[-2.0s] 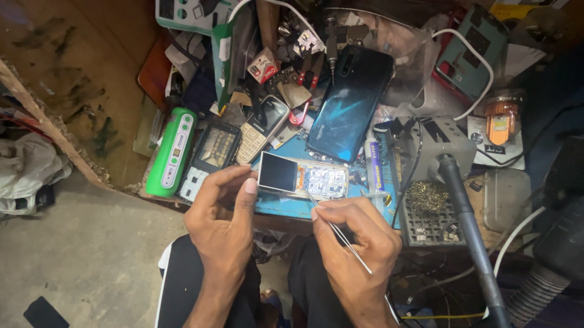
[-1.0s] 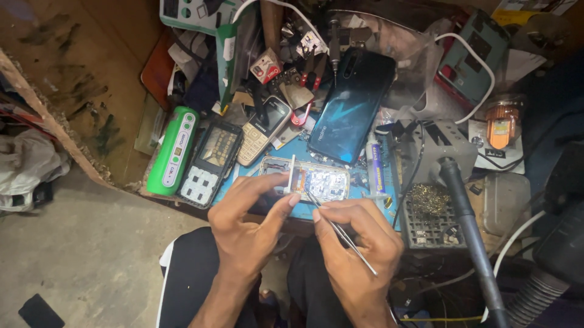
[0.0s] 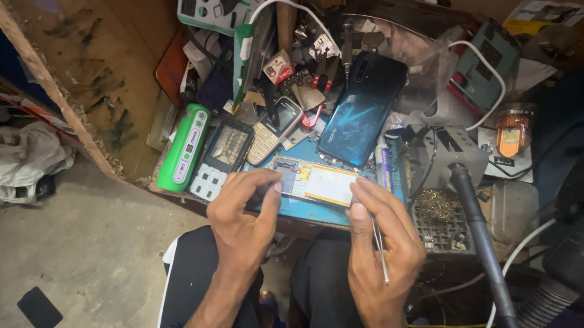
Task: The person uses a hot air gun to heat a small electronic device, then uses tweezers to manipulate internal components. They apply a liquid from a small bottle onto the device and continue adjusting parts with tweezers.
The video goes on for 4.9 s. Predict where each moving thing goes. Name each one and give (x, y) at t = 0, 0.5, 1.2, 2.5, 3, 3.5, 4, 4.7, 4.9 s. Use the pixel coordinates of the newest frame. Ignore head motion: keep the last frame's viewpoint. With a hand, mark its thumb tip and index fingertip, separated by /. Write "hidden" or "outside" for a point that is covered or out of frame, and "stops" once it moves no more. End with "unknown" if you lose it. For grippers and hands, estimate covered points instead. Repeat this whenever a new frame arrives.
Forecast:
metal tweezers: (380, 246) (353, 269) (354, 259) (367, 258) (367, 261) (367, 258) (359, 245) stops
left hand: (275, 187)/(275, 175) (266, 190)/(264, 175) (387, 242)/(403, 238) (316, 199)/(314, 162) (316, 199)/(313, 163) (287, 179)/(288, 170) (262, 169)/(260, 155) (300, 210)/(305, 200) (298, 208)/(302, 199)
right hand: (358, 204)/(356, 186) (326, 229)/(320, 215) (327, 227)/(320, 217) (346, 227)/(332, 214) (344, 228)/(331, 217) (345, 227)/(335, 210) (326, 227)/(335, 225) (326, 227)/(334, 219) (331, 227)/(336, 225)

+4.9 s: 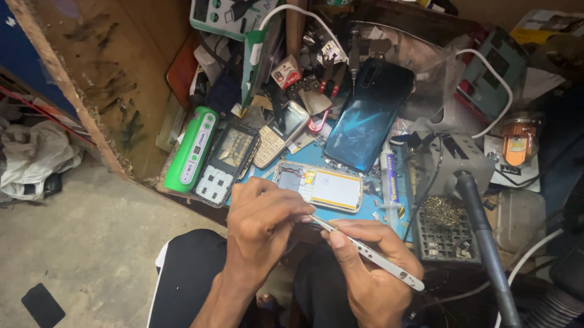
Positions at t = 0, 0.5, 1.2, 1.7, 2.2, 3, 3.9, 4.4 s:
opened keypad phone with fold-over screen: (319, 187) (319, 187) (302, 184) (304, 183) (305, 183) (312, 186) (318, 187) (319, 185)
metal tweezers: (367, 252) (366, 247) (328, 197) (322, 193) (331, 198) (344, 211) (358, 241) (349, 220)
left hand: (304, 215)/(308, 206) (275, 187)/(273, 174) (276, 182)/(271, 166) (276, 183)/(273, 167) (277, 183)/(272, 169) (293, 177)/(294, 167) (282, 180)/(284, 163) (282, 179)/(284, 162)
right hand: (337, 235)/(341, 233) (335, 230)/(344, 226) (313, 193)/(317, 178) (308, 190)/(313, 174) (316, 194)/(318, 179) (325, 204)/(330, 192) (335, 230)/(341, 220) (326, 211)/(332, 200)

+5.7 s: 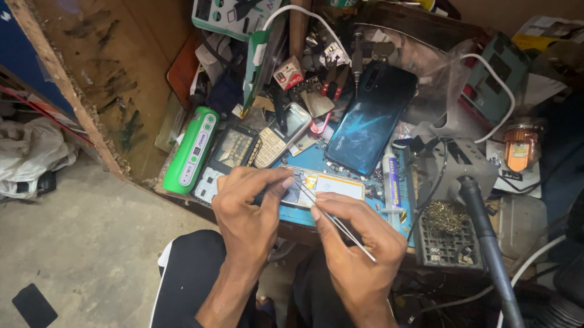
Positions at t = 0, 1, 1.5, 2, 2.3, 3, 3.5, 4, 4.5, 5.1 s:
metal tweezers: (335, 220) (361, 229) (355, 230) (344, 217) (342, 217) (338, 221) (337, 221) (336, 224) (348, 218) (344, 215)
right hand: (318, 212)/(323, 201) (341, 218)/(347, 209) (333, 221)/(340, 212) (325, 210)/(329, 197) (322, 211)/(326, 198) (319, 213)/(323, 201) (318, 214)/(322, 201) (317, 215)/(322, 203) (327, 209)/(332, 195) (325, 209)/(328, 195)

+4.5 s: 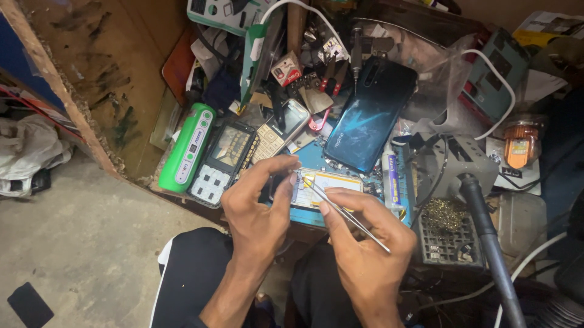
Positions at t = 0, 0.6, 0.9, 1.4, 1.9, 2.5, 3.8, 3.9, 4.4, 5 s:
metal tweezers: (348, 216) (343, 213) (339, 211) (338, 205) (345, 207) (361, 227) (345, 223) (345, 223) (347, 227) (344, 228)
left hand: (292, 177)/(290, 159) (292, 178)/(291, 158) (292, 178)/(291, 158) (291, 180)/(293, 158) (290, 180)/(292, 158) (290, 174)/(291, 156) (282, 173)/(285, 155) (280, 173)/(284, 154) (280, 173)/(280, 152) (266, 168)/(271, 152)
right hand: (326, 207)/(331, 194) (324, 207)/(327, 193) (318, 204)/(322, 191) (321, 198)/(326, 185) (324, 199)/(329, 187) (339, 215)/(343, 208) (326, 213)/(330, 202) (326, 213)/(329, 202) (326, 216)/(329, 207) (325, 216)/(328, 208)

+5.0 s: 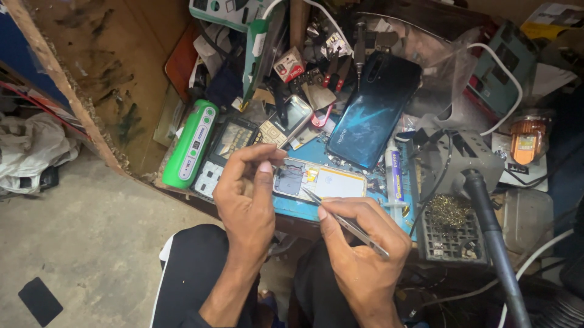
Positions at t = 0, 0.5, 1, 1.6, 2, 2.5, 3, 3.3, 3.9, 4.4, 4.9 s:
metal tweezers: (346, 223) (346, 223) (346, 224) (364, 229) (360, 215) (301, 204) (324, 130) (330, 109) (318, 102) (325, 117) (339, 115)
left hand: (268, 164)/(273, 147) (261, 167)/(260, 157) (274, 184)/(271, 168) (303, 192)/(306, 183) (299, 191)/(299, 187) (261, 168)/(259, 170) (278, 167)/(271, 169) (280, 166)/(276, 162) (286, 164)/(275, 169) (298, 175)/(294, 168) (328, 113)/(323, 107)
right hand: (326, 212)/(329, 203) (325, 211)/(328, 202) (325, 211)/(328, 205) (329, 217)/(338, 209) (362, 211)/(357, 202) (322, 222)/(324, 202) (355, 159)/(357, 144) (351, 133)/(357, 125) (336, 121)/(343, 118) (335, 128)/(338, 120) (354, 166)/(355, 156)

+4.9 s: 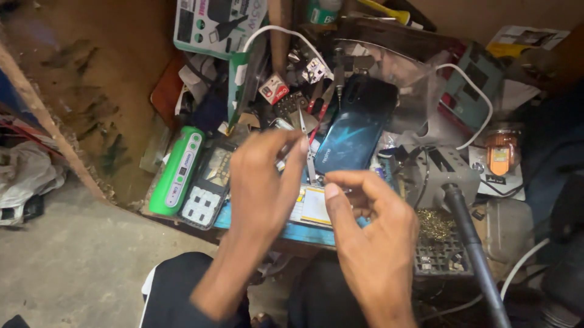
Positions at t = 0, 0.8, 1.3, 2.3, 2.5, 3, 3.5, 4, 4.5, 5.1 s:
gray precision screwdriver: (339, 73) (346, 60) (349, 52) (322, 219) (328, 216) (327, 200) (314, 189) (303, 195) (312, 167) (313, 171)
left hand: (304, 140)/(300, 135) (342, 50)/(332, 36) (349, 34)/(335, 31) (316, 203)/(324, 189) (293, 211)/(311, 204) unknown
right hand: (331, 189)/(332, 179) (341, 224)/(338, 213) (339, 226)/(335, 212) (318, 222)/(321, 192) (328, 216)/(326, 187) (330, 200)/(327, 169) (315, 185)/(310, 160) (304, 191)/(300, 166) (308, 166)/(314, 155) (307, 168)/(316, 161)

